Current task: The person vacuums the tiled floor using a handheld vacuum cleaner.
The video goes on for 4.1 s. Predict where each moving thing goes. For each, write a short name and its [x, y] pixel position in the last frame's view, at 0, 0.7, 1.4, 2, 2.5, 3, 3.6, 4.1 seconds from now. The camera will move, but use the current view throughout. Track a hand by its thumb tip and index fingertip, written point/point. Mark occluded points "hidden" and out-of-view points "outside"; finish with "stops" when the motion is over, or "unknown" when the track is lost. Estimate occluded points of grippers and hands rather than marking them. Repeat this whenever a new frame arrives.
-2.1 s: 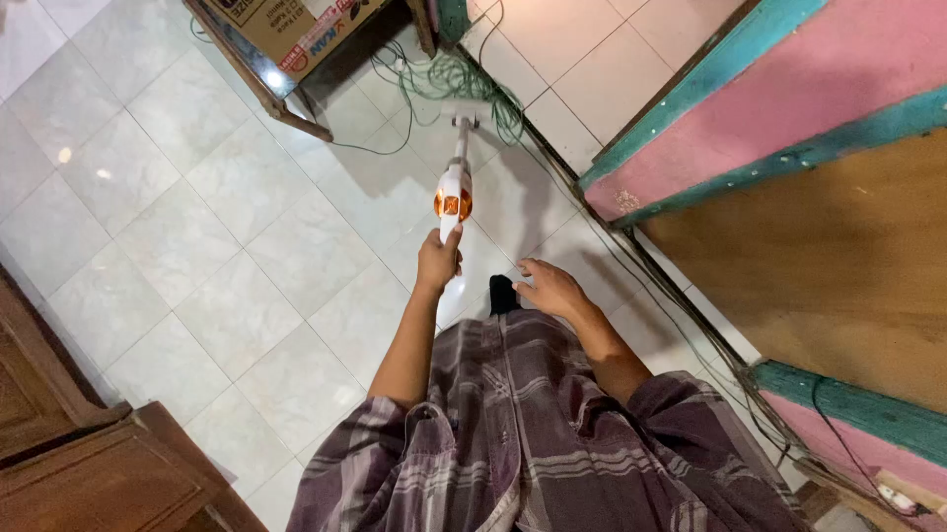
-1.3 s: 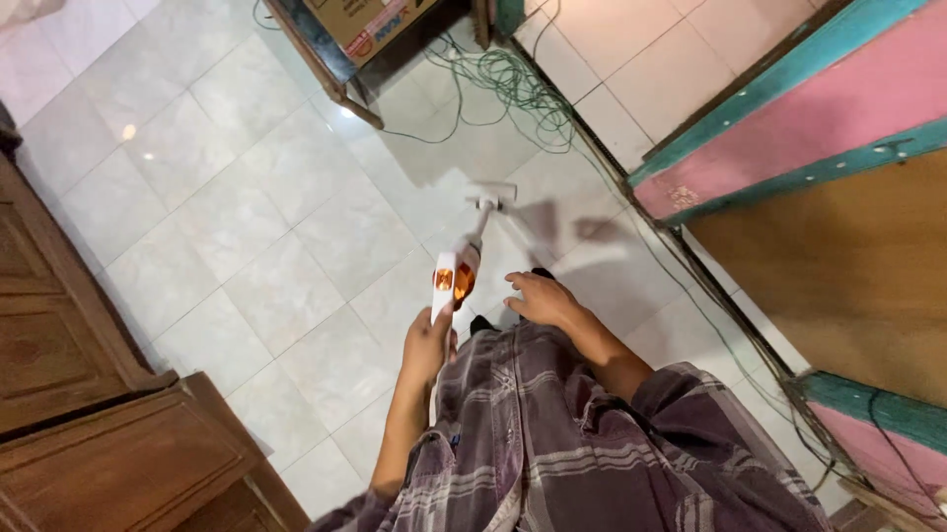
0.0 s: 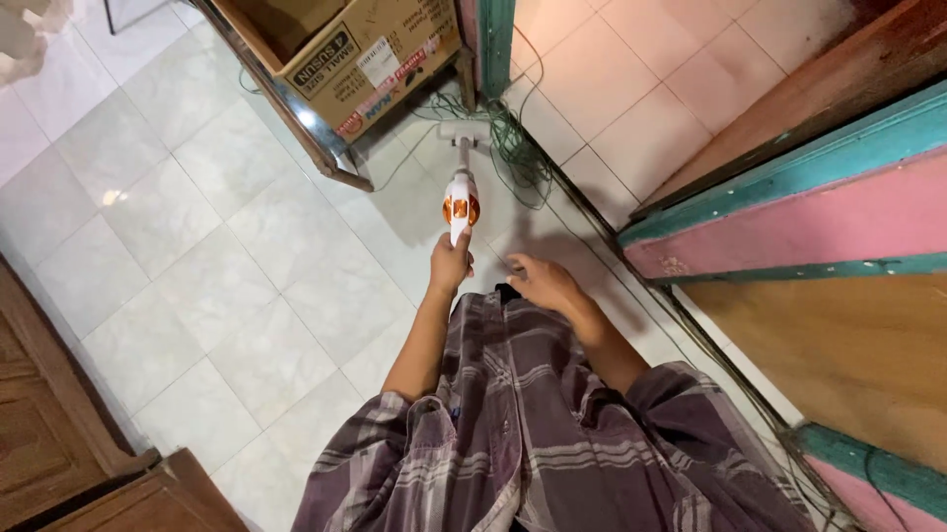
white and orange stick vacuum cleaner: [462, 197] [422, 383] [485, 420] outside outside outside [220, 430] [169, 353]
left hand: [468, 227]/[467, 242] [417, 432]/[424, 438] [508, 459]/[506, 464] outside outside outside [251, 472]/[256, 473] [208, 410]/[216, 404]
right hand: [510, 281]/[513, 256] [466, 389]/[467, 348] [559, 467]/[548, 440] [543, 511]/[531, 488] outside [297, 517]/[301, 531] [233, 427]/[240, 434] [170, 362]/[184, 360]

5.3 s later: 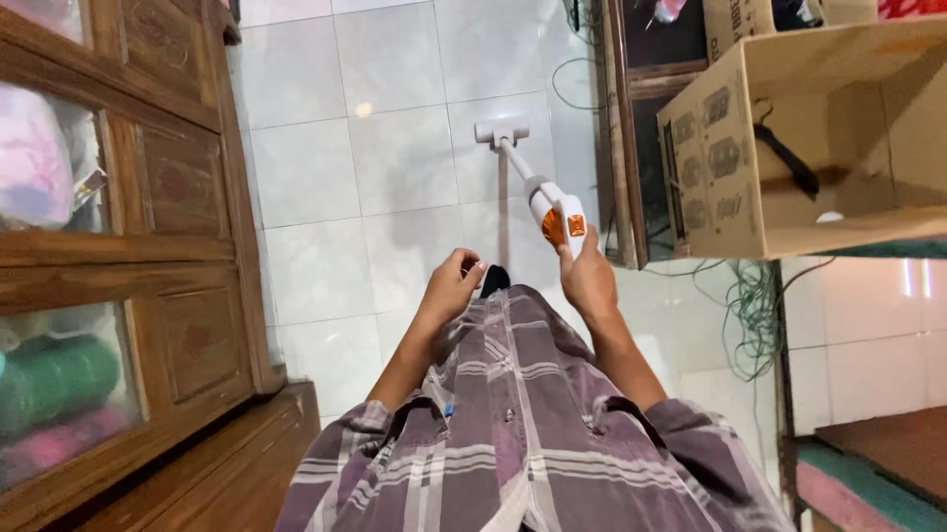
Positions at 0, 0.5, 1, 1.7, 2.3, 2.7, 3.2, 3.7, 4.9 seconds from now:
white and orange stick vacuum cleaner: [550, 205] [554, 124] outside [568, 73] [535, 95] outside outside [530, 113] [374, 23]
left hand: [481, 265]/[476, 263] [488, 166]/[479, 166] [497, 71]/[487, 65] [523, 129]/[513, 124] [530, 144]/[524, 134] [494, 101]/[484, 94] [474, 63]/[463, 55] [516, 152]/[511, 144] [339, 124]/[329, 123]
right hand: [562, 248]/[588, 223] [557, 169]/[586, 150] [554, 27]/[580, 18] [571, 112]/[597, 95] [540, 139]/[562, 125] [528, 10]/[552, 8] [529, 24]/[552, 24] [544, 155]/[563, 143] [398, 58]/[420, 56]

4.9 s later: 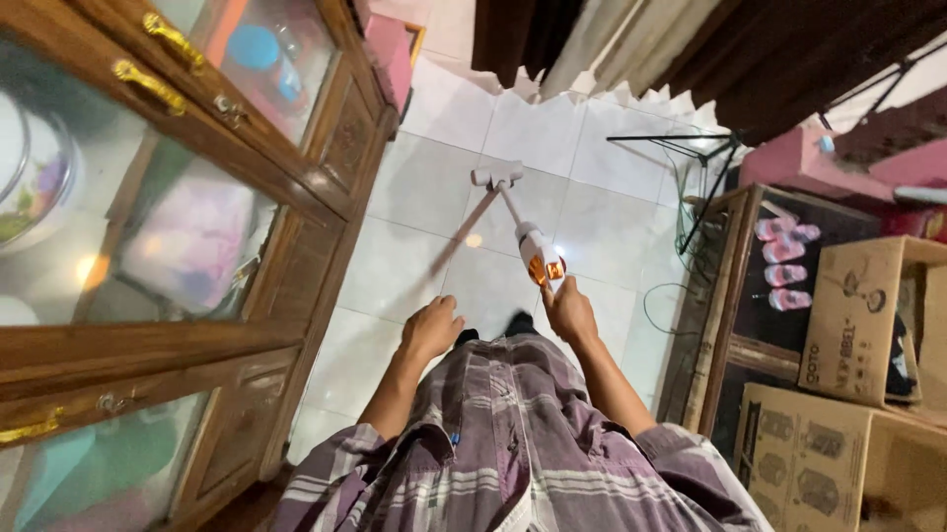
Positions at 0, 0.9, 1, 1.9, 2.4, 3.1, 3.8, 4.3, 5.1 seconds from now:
white and orange stick vacuum cleaner: [537, 251] [530, 248] [525, 235] [451, 251] [444, 363] [435, 376] [414, 357] [410, 328] [399, 444]
left hand: [463, 320]/[452, 308] [491, 363]/[476, 352] [491, 372]/[475, 360] [386, 359]/[380, 345] [384, 436]/[374, 421] [387, 486]/[375, 472] [387, 482]/[375, 465] [357, 459]/[348, 447] [359, 495]/[357, 471]
right hand: [545, 293]/[564, 296] [544, 277]/[564, 282] [536, 261]/[556, 267] [448, 287]/[473, 280] [444, 413]/[469, 409] [442, 423]/[466, 416] [421, 392]/[446, 395] [416, 360]/[439, 356] [395, 499]/[420, 500]

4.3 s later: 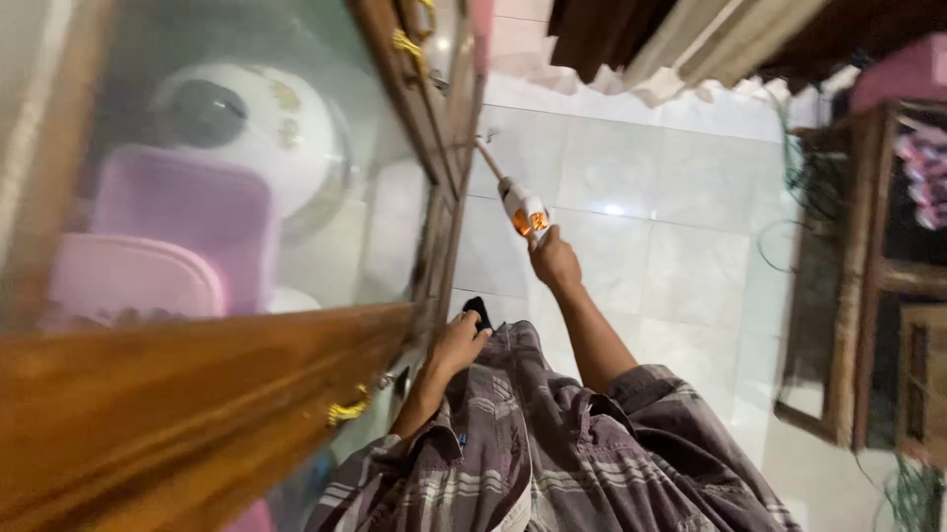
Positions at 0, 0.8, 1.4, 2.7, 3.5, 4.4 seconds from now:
white and orange stick vacuum cleaner: [522, 208] [535, 302] [535, 204] [547, 60] [554, 44] [585, 109]
left hand: [488, 328]/[476, 321] [500, 353]/[492, 337] [477, 281]/[464, 277] [474, 178]/[467, 181] [523, 148]/[510, 150] [532, 207]/[522, 206]
right hand: [532, 237]/[551, 234] [538, 348]/[559, 350] [535, 240]/[556, 249] [552, 94]/[572, 93] [558, 73]/[576, 74] [590, 143]/[608, 140]

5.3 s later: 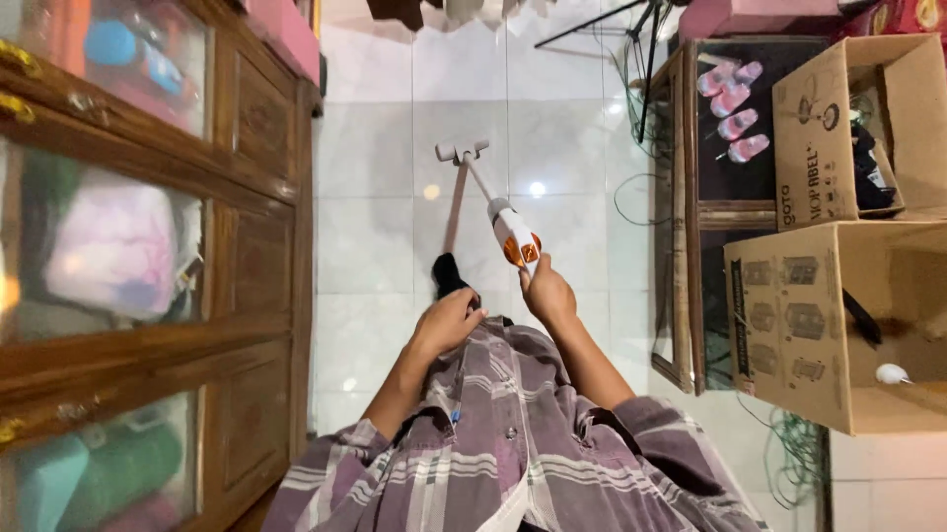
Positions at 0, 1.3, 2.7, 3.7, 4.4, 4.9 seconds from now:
white and orange stick vacuum cleaner: [511, 232] [462, 89] [504, 109] [592, 259] [596, 118] [603, 174]
left hand: [485, 309]/[473, 301] [418, 157]/[410, 155] [433, 162]/[422, 159] [550, 269]/[540, 257] [538, 185]/[528, 176] [555, 163]/[546, 155]
right hand: [523, 271]/[542, 263] [469, 124]/[492, 121] [506, 139]/[530, 143] [589, 307]/[617, 291] [590, 157]/[615, 152] [599, 217]/[628, 208]

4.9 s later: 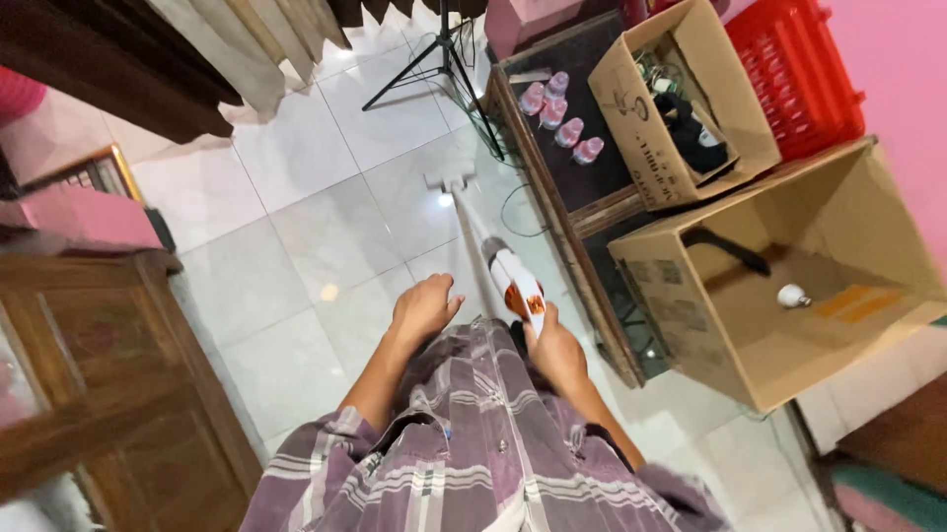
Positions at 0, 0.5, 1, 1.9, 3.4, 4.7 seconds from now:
white and orange stick vacuum cleaner: [512, 279] [535, 233] [567, 311] [649, 490] [633, 516] [511, 257]
left hand: [462, 301]/[449, 291] [547, 383]/[529, 373] [585, 465]/[565, 454] outside outside [539, 435]/[510, 410]
right hand: [527, 327]/[549, 303] [550, 271]/[567, 255] [582, 347]/[602, 332] outside/[687, 519] outside [532, 283]/[549, 265]

